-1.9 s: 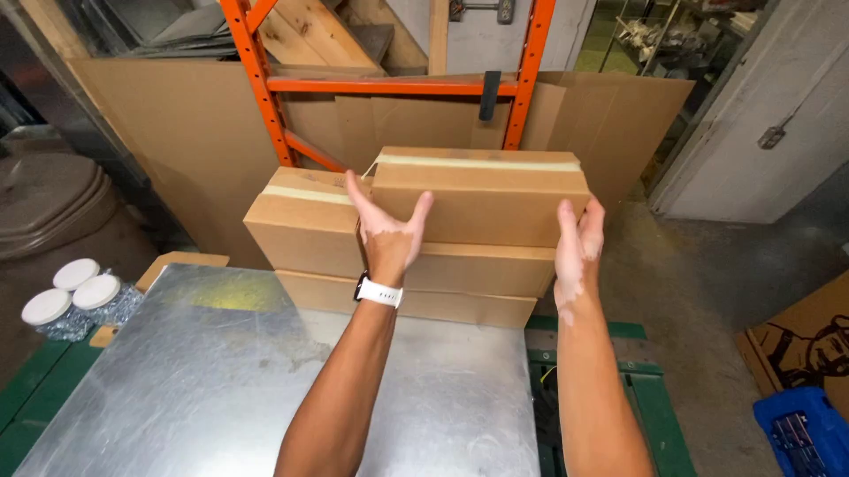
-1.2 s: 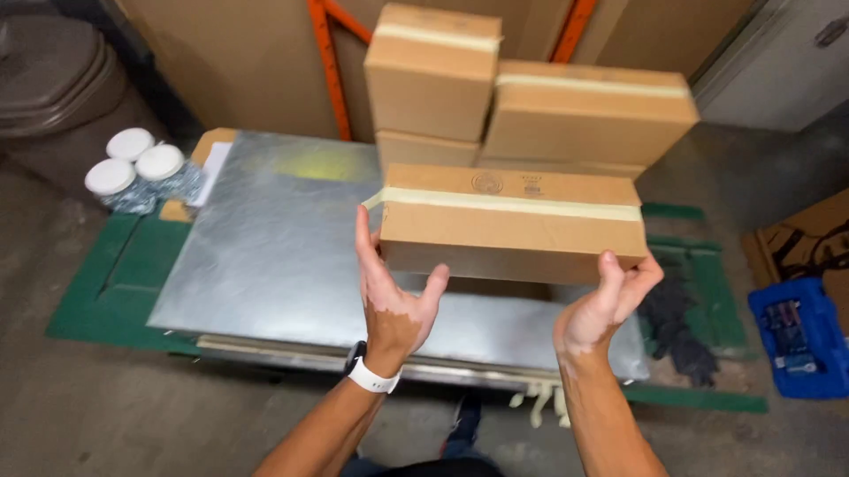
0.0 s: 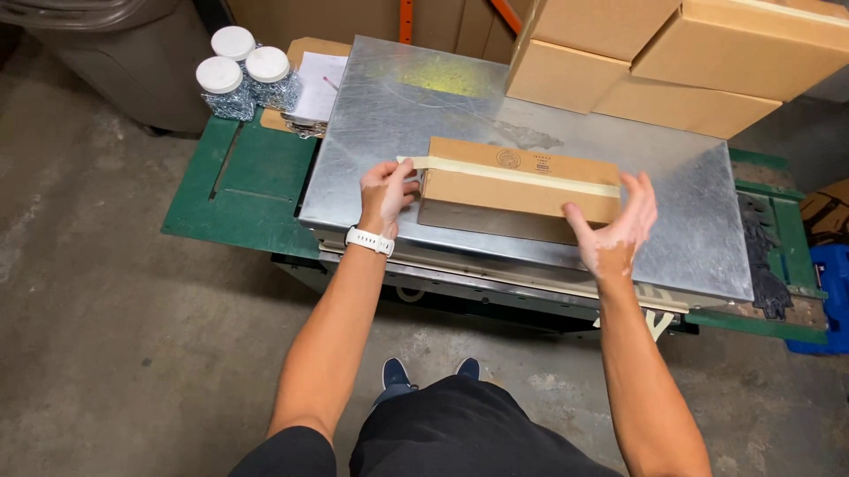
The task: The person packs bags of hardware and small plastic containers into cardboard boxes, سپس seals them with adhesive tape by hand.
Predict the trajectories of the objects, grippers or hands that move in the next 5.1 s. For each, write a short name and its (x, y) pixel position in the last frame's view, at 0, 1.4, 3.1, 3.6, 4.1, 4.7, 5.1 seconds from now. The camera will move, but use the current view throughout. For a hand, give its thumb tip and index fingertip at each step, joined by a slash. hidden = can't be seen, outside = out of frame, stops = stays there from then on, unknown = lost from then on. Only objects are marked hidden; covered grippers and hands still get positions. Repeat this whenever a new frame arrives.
long cardboard box: (520, 188) (500, 159) hidden hidden (514, 147) (496, 169) (488, 165)
strip of masking tape: (511, 175) (775, 138) (174, 230) (182, 261) (191, 256) (204, 249) (204, 249)
left hand: (417, 161)/(412, 166) (694, 30)/(672, 35) (178, 234)/(163, 211) (182, 231)/(163, 209) (187, 218)/(158, 198) (394, 134)/(383, 93) (434, 105)/(422, 111)
right hand: (576, 200)/(641, 177) (477, 227)/(555, 195) unknown

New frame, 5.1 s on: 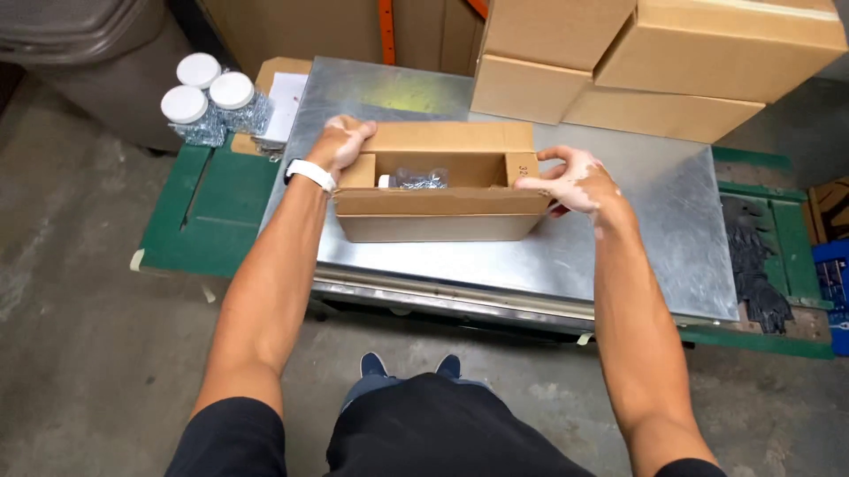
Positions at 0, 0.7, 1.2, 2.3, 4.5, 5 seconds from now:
long cardboard box: (438, 183) (439, 189) (447, 197) (448, 191) (484, 187) (446, 162)
white-lidded jar of screws: (415, 182) (415, 182) (415, 182) (418, 191) (193, 155) (176, 151)
left hand: (382, 125)/(374, 130) (325, 181)/(344, 142) (374, 141)/(363, 134) (444, 193)/(395, 173) (223, 166)/(169, 143) (354, 186)/(340, 101)
right hand: (517, 170)/(539, 150) (500, 242)/(543, 185) (499, 237)/(527, 230) (465, 246)/(480, 147) (491, 242)/(521, 155) (566, 226)/(586, 188)

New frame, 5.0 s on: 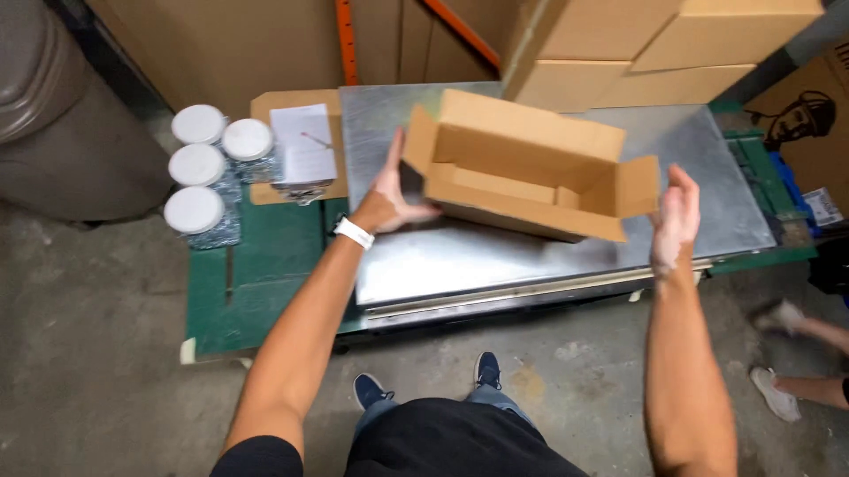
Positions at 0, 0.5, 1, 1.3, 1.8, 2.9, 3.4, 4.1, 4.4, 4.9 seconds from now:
long cardboard box: (524, 170) (538, 161) (522, 183) (525, 185) (509, 208) (476, 181) (480, 185) (456, 147) (467, 135) (465, 154)
strip of masking tape: hidden hidden (511, 161) (518, 162) (501, 186) (600, 157) outside (454, 431) (333, 406) (237, 368)
left hand: (441, 213)/(403, 130) (456, 179)/(443, 181) (443, 220)/(428, 233) (435, 210)/(428, 210) (393, 201)/(397, 199) (596, 79)/(593, 75) outside (375, 455)/(371, 450) (272, 426)/(273, 416) (228, 349)/(230, 348)
right hand: (643, 205)/(656, 167) (605, 236)/(636, 170) (582, 159)/(584, 162) (587, 154)/(588, 163) (570, 207)/(584, 185) (498, 235)/(542, 176) (483, 233)/(531, 176) (484, 220)/(545, 169) (487, 209)/(556, 176) (486, 208)/(561, 198)

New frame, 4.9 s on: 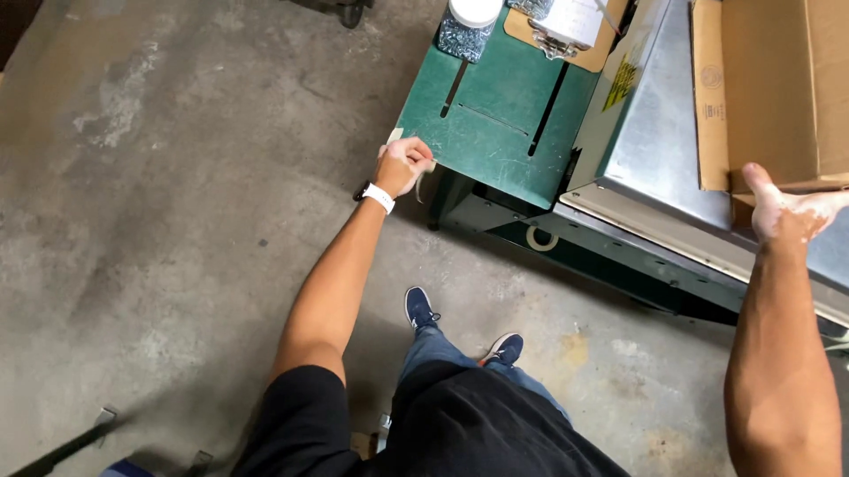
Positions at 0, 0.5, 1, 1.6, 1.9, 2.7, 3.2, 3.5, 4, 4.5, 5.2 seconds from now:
long cardboard box: (776, 93) (777, 117) (774, 126) (804, 96) (806, 117) outside outside (840, 203) outside (791, 214) outside
left hand: (429, 161)/(431, 161) (439, 156)/(436, 155) (435, 150)/(436, 150) (423, 101)/(434, 65) (579, 78)/(563, 38) (802, 156)/(754, 133) (766, 214)/(841, 187) (776, 250)/(756, 203) (765, 223)/(818, 156) (704, 193)/(709, 143) outside/(840, 250)
right hand: (751, 164)/outside (754, 161)/(845, 198) (755, 168)/(840, 206) (757, 162)/outside (771, 214)/outside outside outside outside outside outside outside

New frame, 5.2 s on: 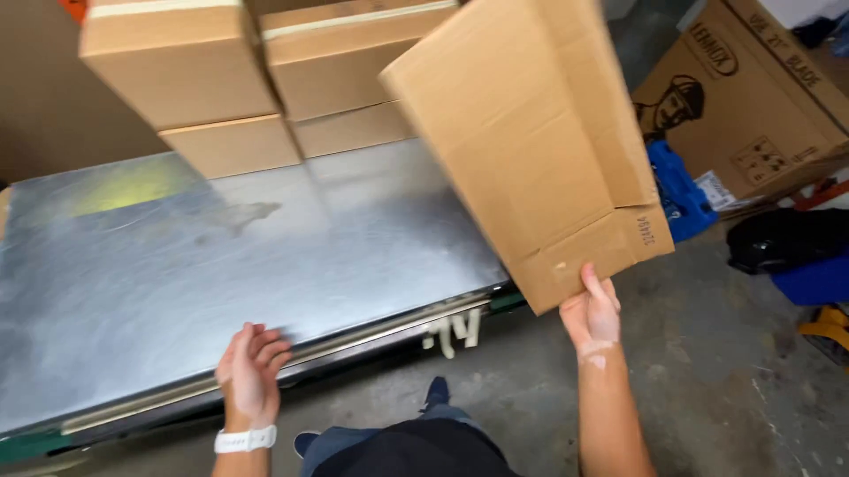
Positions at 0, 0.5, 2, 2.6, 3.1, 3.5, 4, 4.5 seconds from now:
long cardboard box: (531, 152) (510, 204) stops
small cardboard box: (179, 64) (179, 64) (136, 62) (218, 274) (226, 267) (233, 268) (223, 280) (217, 300)
strip of masking tape: (166, 5) (166, 5) (83, 25) (182, 276) (197, 267) (203, 267) (182, 280) (189, 286)
left hand: (252, 323)/(266, 325) (267, 324)/(276, 333) (18, 34)/(38, 9) (146, 334)/(114, 309) (190, 322)/(190, 317) (179, 324)/(184, 319) (133, 333)/(158, 320) (108, 288)/(115, 288)
right hand: (583, 264)/(582, 238) (528, 258)/(531, 258) (192, 56)/(216, 43) (252, 240)/(270, 221) (253, 227)/(261, 217) (266, 230)/(276, 221) (251, 261)/(272, 250) (231, 371)/(260, 250)

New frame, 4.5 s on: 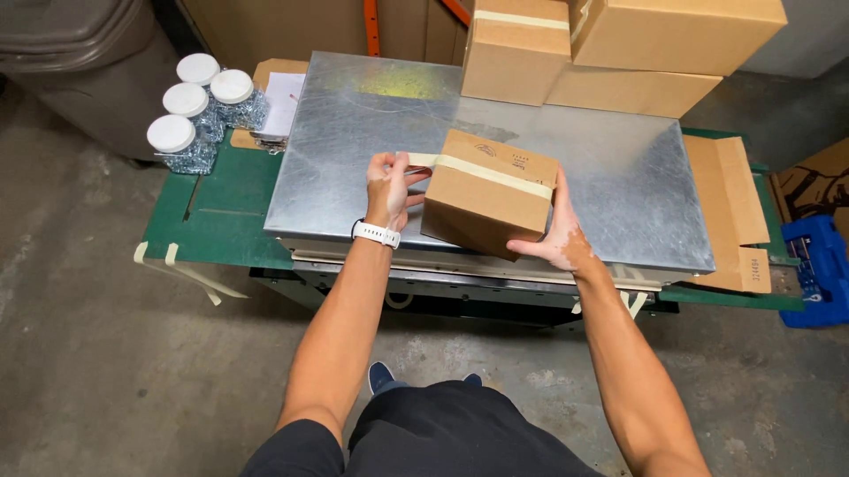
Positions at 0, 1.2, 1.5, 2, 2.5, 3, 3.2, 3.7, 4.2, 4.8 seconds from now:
small cardboard box: (488, 193) (468, 154) (486, 168) (478, 164) (463, 148) (467, 149) (477, 163) (471, 166) (469, 165) (495, 158)
strip of masking tape: (480, 172) (514, 121) (557, 154) (589, 199) (378, 324) (167, 366) (199, 335) (221, 265) (215, 281) (214, 274)
left hand: (405, 155)/(402, 158) (501, 67)/(496, 72) (563, 111)/(557, 119) (585, 122)/(583, 135) (321, 278)/(317, 268) (138, 302)/(143, 302) (186, 286)/(187, 285) (220, 263)/(220, 264) (222, 261)/(220, 261) (221, 245)/(203, 199)
right hand: (500, 249)/(557, 161) (440, 211)/(534, 167) (439, 208)/(530, 168) (438, 214)/(527, 171) (444, 211)/(534, 173) (475, 204)/(530, 176) (480, 207)/(527, 197) (466, 204)/(518, 203) (463, 204)/(516, 203) (476, 204)/(557, 195)

